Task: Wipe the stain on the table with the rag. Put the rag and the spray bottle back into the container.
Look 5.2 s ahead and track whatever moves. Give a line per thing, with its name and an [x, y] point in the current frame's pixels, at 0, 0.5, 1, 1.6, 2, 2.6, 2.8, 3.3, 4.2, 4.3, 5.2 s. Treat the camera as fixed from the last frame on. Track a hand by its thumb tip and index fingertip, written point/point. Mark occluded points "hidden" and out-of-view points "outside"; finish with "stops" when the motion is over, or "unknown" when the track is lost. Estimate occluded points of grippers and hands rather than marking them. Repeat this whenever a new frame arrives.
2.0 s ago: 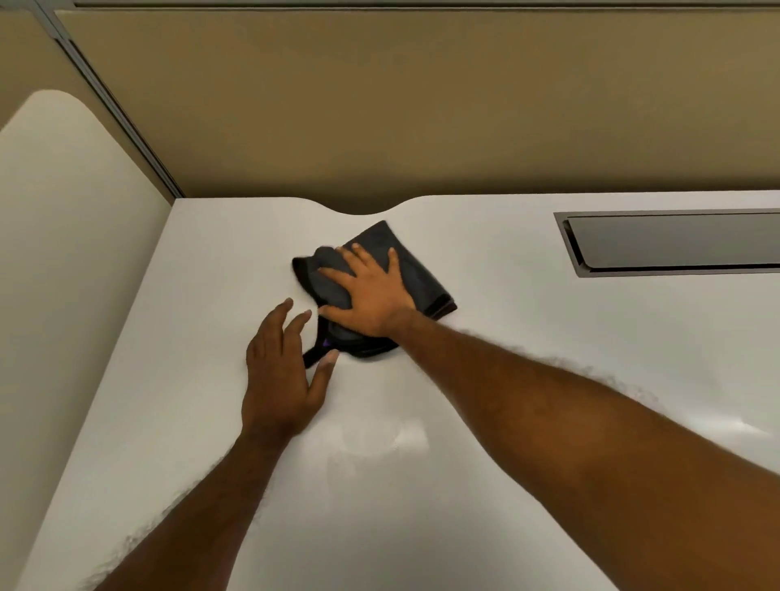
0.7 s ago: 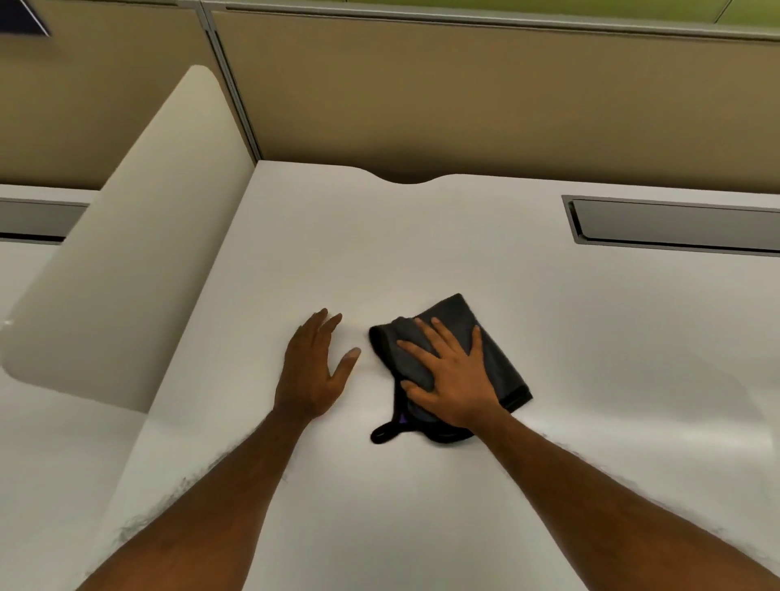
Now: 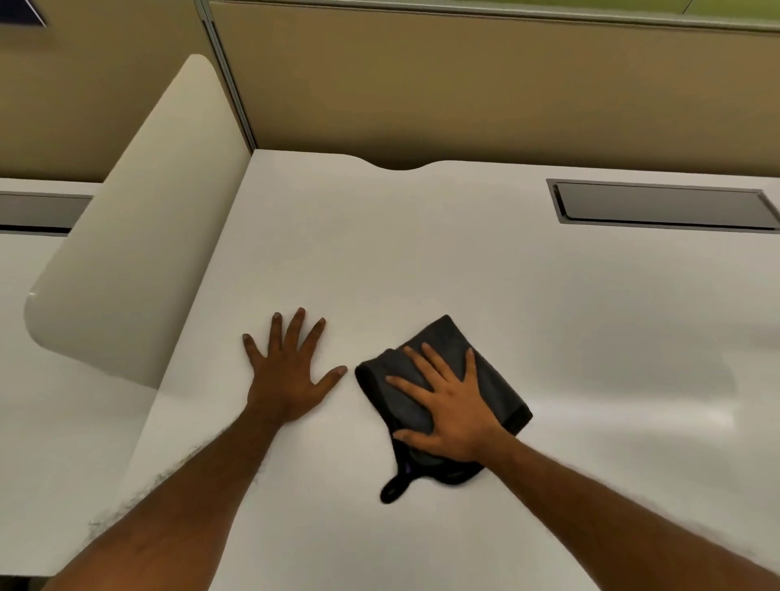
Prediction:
dark gray rag: [441, 402] [426, 421] [548, 467] [708, 463] [745, 423] [731, 352] [741, 350] [726, 351] outside outside outside
left hand: [339, 366]/[319, 319] [336, 360]/[316, 331] [413, 378]/[395, 336] [557, 422]/[524, 369] [607, 402]/[563, 354] [619, 365]/[578, 333] [617, 353]/[580, 326] [688, 327]/[663, 315] [775, 297]/[771, 271] outside outside
right hand: [396, 429]/[391, 374] [372, 450]/[375, 388] [500, 471]/[503, 420] [659, 450]/[659, 405] [699, 409]/[697, 372] [688, 340]/[691, 310] [706, 337]/[703, 310] [768, 337]/outside outside outside outside

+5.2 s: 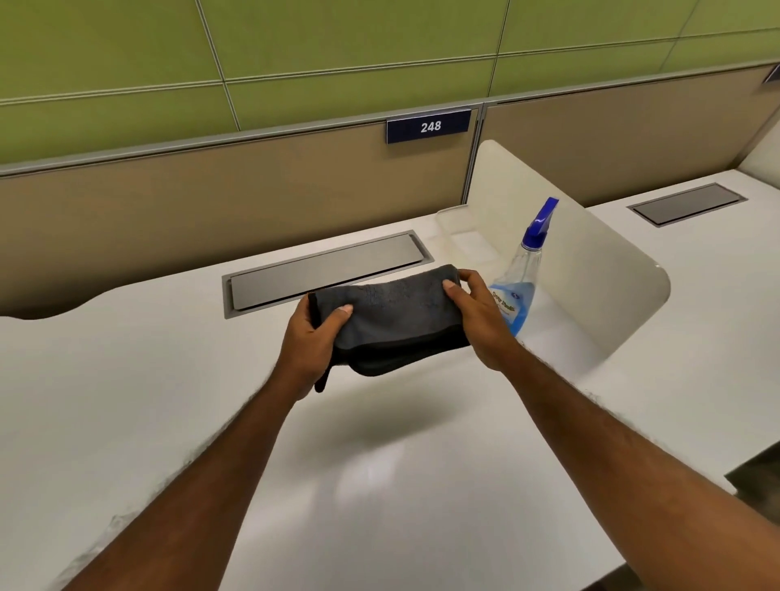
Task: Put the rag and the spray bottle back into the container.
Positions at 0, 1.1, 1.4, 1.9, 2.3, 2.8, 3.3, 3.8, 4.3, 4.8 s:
dark gray rag: [390, 320] [471, 157] [485, 180] [484, 234] [482, 247] [482, 254] [484, 245] stops
blue spray bottle: [520, 278] [520, 278] [520, 278] [520, 278] [520, 278] [520, 278] [520, 278] [520, 278] [516, 280] [526, 231]
left hand: [347, 306]/[340, 295] [434, 131]/[407, 133] [458, 166]/[444, 170] [466, 223]/[459, 230] [472, 233]/[452, 230] [478, 243]/[457, 240] [457, 231]/[456, 244] [418, 278]/[399, 274] [395, 337]/[374, 316] [418, 321]/[396, 305]
right hand: [448, 278]/[448, 273] [514, 133]/[508, 125] [517, 165]/[520, 158] [507, 233]/[513, 224] [502, 246]/[513, 239] [497, 251]/[510, 249] [508, 241]/[512, 232] [528, 295]/[529, 258] [499, 270]/[504, 264] [507, 222]/[516, 209]

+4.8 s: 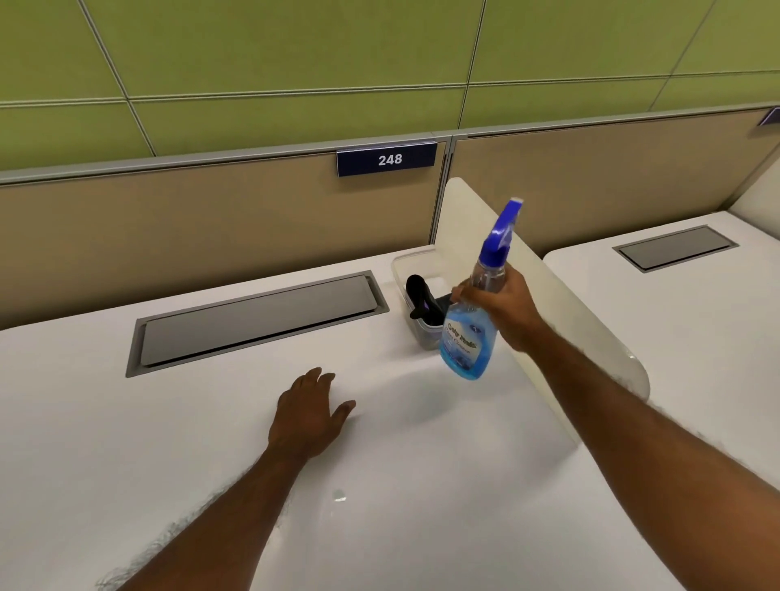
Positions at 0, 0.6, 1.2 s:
blue spray bottle: [479, 302] [452, 227] [439, 247]
left hand: [350, 398]/[330, 372] [395, 292]/[385, 290] [409, 300]/[400, 299]
right hand: [456, 292]/[467, 277] [440, 219]/[444, 211] [433, 238]/[432, 233]

